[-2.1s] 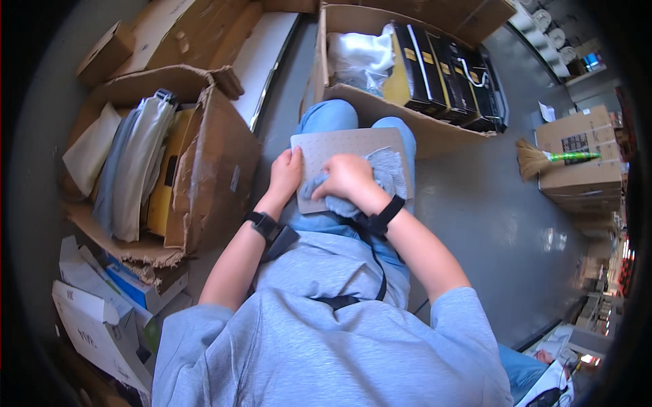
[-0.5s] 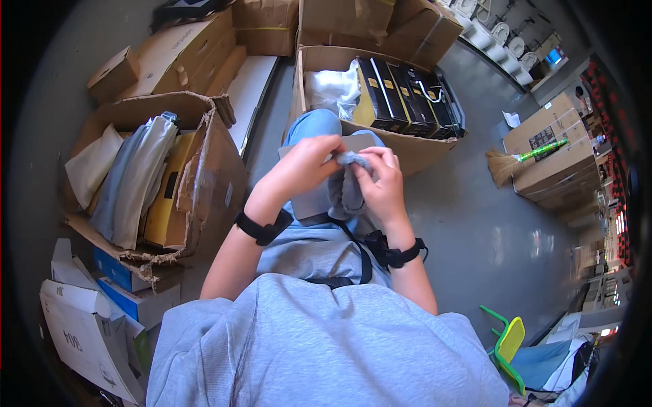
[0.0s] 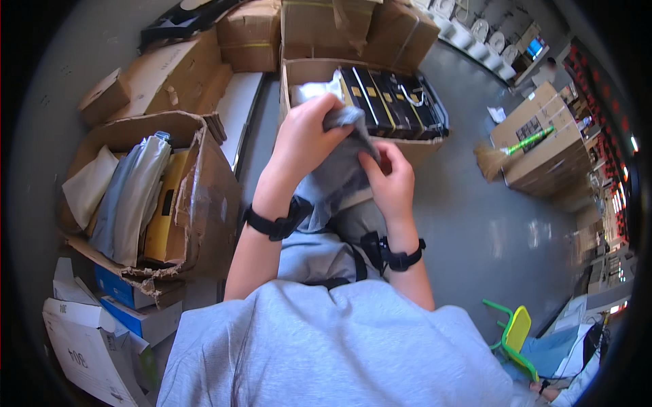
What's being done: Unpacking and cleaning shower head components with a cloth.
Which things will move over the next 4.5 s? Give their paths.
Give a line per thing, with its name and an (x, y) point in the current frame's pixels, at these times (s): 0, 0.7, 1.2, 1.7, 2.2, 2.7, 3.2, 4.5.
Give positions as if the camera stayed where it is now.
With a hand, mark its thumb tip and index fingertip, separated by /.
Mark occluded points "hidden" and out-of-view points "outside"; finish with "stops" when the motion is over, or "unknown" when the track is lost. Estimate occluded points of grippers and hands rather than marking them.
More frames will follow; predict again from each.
gray rectangular shower head: (310, 202) (310, 202) (310, 202) (324, 185) (321, 189) (318, 194) (317, 195) hidden
blue-gray cleaning cloth: (336, 168) (314, 167) (409, 193) (471, 202) (392, 222) (383, 210) (373, 185) (383, 210)
left hand: (344, 125)/(339, 109) (275, 116)/(286, 104) (358, 160)/(356, 155) (331, 188)/(320, 165) (348, 195)/(336, 154) (346, 200)/(335, 156) (346, 200)/(334, 158) unknown
right hand: (356, 157)/(367, 149) (354, 203)/(357, 196) (471, 188)/(460, 129) (485, 174)/(489, 163) (393, 221)/(390, 211) (384, 210)/(381, 204) (370, 177)/(364, 173) (386, 209)/(380, 205)

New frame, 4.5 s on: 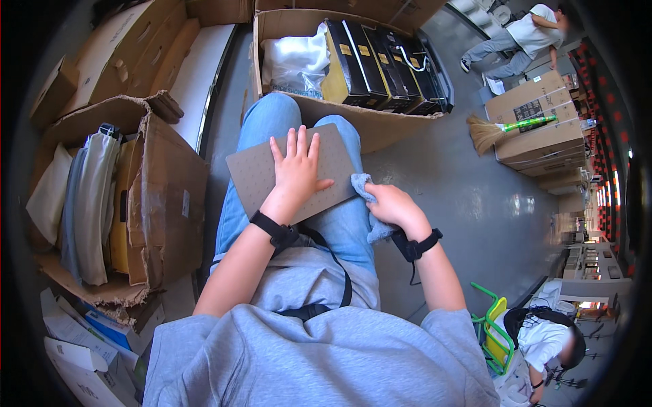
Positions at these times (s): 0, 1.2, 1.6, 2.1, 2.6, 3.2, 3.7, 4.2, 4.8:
blue-gray cleaning cloth: (371, 203) (352, 170) (367, 205) (366, 208) (352, 170) (339, 161) (352, 210) (340, 196) (327, 167)
right hand: (375, 203)/(368, 196) (360, 171)/(351, 164) (376, 210)/(369, 203) (374, 211)/(368, 207) (350, 158)/(342, 153) (341, 163)/(337, 156) (360, 222)/(357, 214) (351, 208)/(346, 201) (325, 158)/(317, 149)

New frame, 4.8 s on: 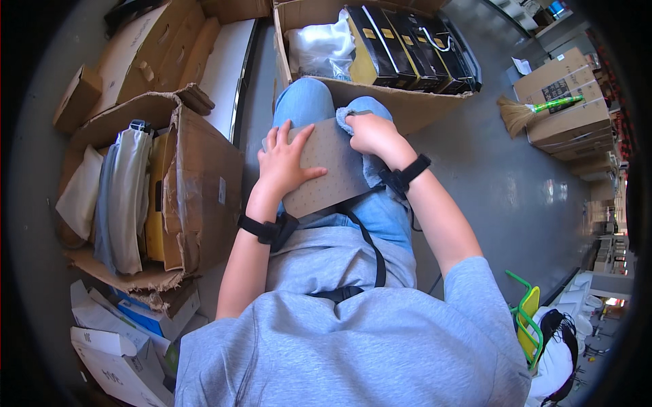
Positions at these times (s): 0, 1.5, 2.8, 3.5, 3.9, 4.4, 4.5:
blue-gray cleaning cloth: (362, 148) (361, 163) (349, 172) (349, 160) (340, 173) (362, 176) (364, 177)
left hand: (319, 173)/(311, 126) (319, 175)/(311, 129) (299, 198)/(266, 146) (299, 195)/(274, 145) (298, 196)/(271, 146) (292, 201)/(273, 155) (291, 200)/(274, 156)
right hand: (359, 138)/(350, 130) (352, 145)/(345, 138) (364, 187)/(358, 180) (340, 146)/(329, 137) (318, 158)/(309, 150) (294, 173)/(290, 163) (298, 182)/(296, 172)

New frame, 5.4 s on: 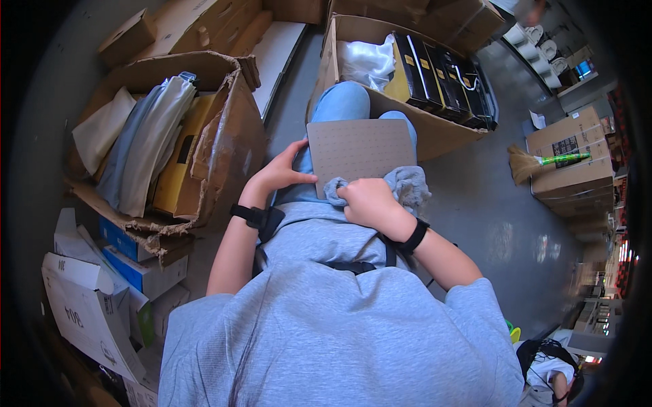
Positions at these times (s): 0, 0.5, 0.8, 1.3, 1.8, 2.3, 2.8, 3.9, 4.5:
blue-gray cleaning cloth: (392, 188) (392, 185) (409, 188) (418, 191) (419, 185) (417, 162) (384, 157) (389, 180) (407, 182)
right hand: (351, 205)/(347, 202) (395, 198)/(387, 192) (420, 194)/(413, 190) (429, 194)/(421, 186) (428, 181)/(418, 172) (417, 143)/(408, 137) (380, 144)/(371, 138) (373, 196)/(364, 192) (417, 194)/(410, 187)

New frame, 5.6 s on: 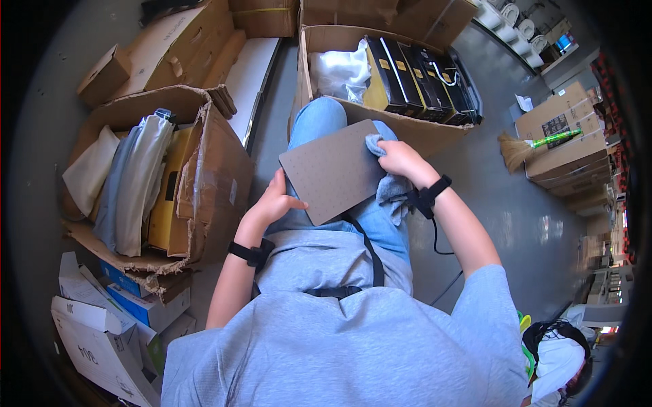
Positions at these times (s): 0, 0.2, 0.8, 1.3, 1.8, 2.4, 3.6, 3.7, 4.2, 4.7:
blue-gray cleaning cloth: (388, 175) (383, 172) (354, 175) (355, 193) (368, 199) (393, 191) (326, 174) (325, 176) (348, 177) (402, 167)
right hand: (386, 159)/(379, 152) (379, 158)/(372, 151) (347, 174)/(345, 168) (345, 206)/(340, 201) (362, 216)/(356, 209) (399, 196)/(395, 190) (317, 160)/(303, 153) (316, 163)/(303, 156) (346, 168)/(339, 162) (400, 161)/(393, 153)

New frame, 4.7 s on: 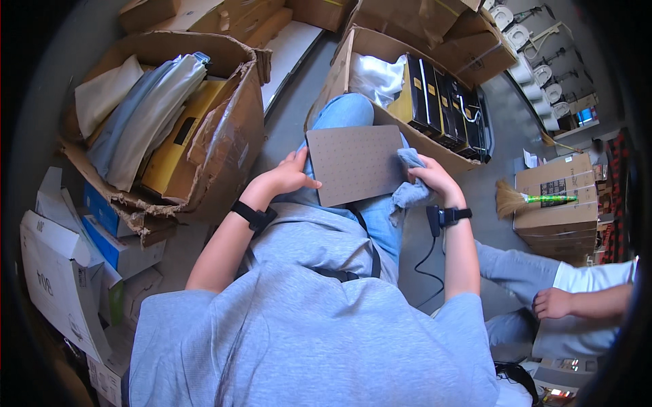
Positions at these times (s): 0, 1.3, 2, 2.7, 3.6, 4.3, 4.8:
gray rectangular shower head: (358, 165) (358, 171) (359, 179) (365, 180) (358, 175) stops
blue-gray cleaning cloth: (411, 179) (406, 178) (403, 187) (409, 185) (404, 180) (398, 166) (408, 204)
left hand: (318, 187)/(304, 147) (383, 193)/(392, 177) (375, 214)/(393, 179) (380, 218)/(400, 184) (380, 211)/(395, 178) unknown
right hand: (411, 172)/(405, 164) (405, 185)/(405, 178) (402, 195)/(402, 187) (408, 192)/(408, 184) (400, 189)/(402, 183) (400, 163)/(398, 157) (412, 210)/(410, 203)

